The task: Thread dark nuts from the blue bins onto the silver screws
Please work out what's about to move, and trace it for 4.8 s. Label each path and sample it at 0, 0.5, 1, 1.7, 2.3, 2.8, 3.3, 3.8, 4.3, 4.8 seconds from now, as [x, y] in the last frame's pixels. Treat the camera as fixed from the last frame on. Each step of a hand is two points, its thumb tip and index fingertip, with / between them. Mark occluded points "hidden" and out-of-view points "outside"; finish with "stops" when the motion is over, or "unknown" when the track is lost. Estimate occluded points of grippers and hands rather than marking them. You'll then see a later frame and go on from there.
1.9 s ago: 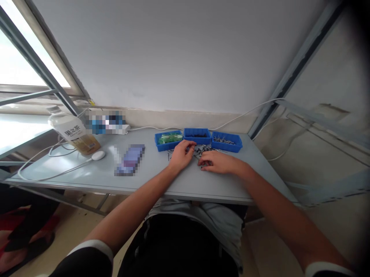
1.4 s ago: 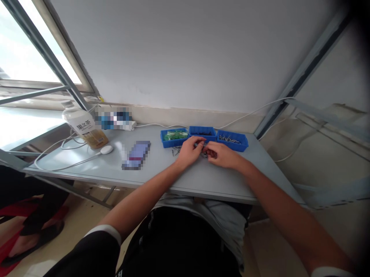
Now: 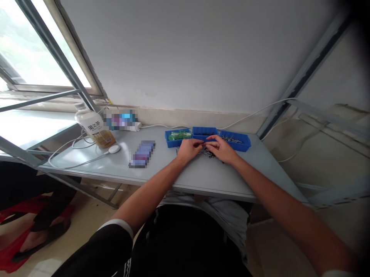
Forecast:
silver screw: [205, 144] [206, 144] [206, 144] [207, 143] [207, 142] [208, 137] hidden hidden hidden hidden
right hand: [207, 146]/[206, 141] [207, 146]/[207, 145] [207, 146]/[207, 152] [207, 145]/[204, 147] [207, 144]/[205, 148] [209, 134]/[208, 140] [208, 153]/[206, 149] [209, 151]/[205, 150] [211, 145]/[209, 146] [208, 146]/[207, 148]

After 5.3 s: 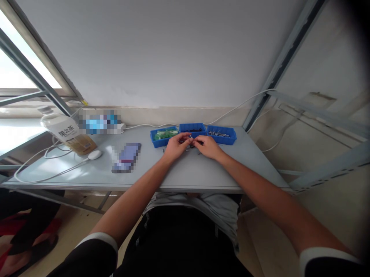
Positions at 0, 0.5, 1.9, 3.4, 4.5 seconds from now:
right hand: [193, 142]/[193, 146] [193, 144]/[192, 146] [193, 143]/[193, 148] [197, 149]/[191, 147] [196, 140]/[194, 136]

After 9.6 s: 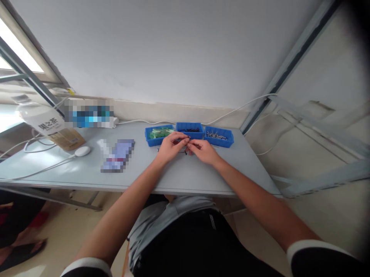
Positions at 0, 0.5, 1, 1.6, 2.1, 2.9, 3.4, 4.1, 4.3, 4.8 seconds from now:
right hand: [188, 145]/[187, 149] [187, 146]/[186, 146] [190, 144]/[186, 143] [190, 143]/[187, 143] [189, 145]/[187, 148] [189, 139]/[187, 140] [190, 147]/[185, 146] [191, 142]/[188, 141] stops

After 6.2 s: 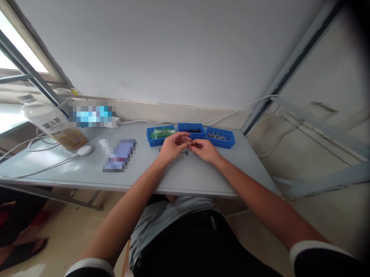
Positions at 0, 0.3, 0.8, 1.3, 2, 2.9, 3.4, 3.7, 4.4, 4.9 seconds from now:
left hand: [191, 144]/[190, 136] [191, 143]/[190, 135] [192, 145]/[193, 143] [192, 144]/[192, 142] [190, 142]/[192, 141] [187, 140]/[188, 137] [188, 140]/[188, 135] [188, 141]/[189, 136] [189, 143]/[192, 140] [189, 145]/[188, 143]
right hand: [188, 147]/[187, 146] [189, 145]/[188, 151] [190, 145]/[187, 148] [190, 143]/[188, 149] [190, 142]/[189, 150] [194, 150]/[194, 146] [197, 147]/[195, 146] [196, 143]/[194, 144] [193, 144]/[191, 145] [191, 145]/[189, 142]

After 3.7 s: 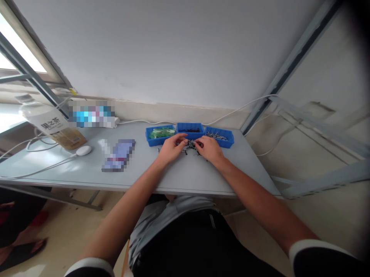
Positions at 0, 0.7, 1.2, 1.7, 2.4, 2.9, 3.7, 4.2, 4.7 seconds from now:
left hand: [188, 141]/[188, 136] [188, 142]/[192, 140] [188, 144]/[187, 143] [190, 148]/[187, 144] [191, 143]/[191, 138] [192, 145]/[192, 143] stops
right hand: [195, 143]/[194, 144] [192, 144]/[190, 145] [190, 145]/[189, 142] [190, 144]/[190, 143] [190, 146]/[189, 145] [190, 146]/[190, 145] [191, 144]/[188, 143] [189, 146]/[188, 150] [190, 145]/[188, 148]

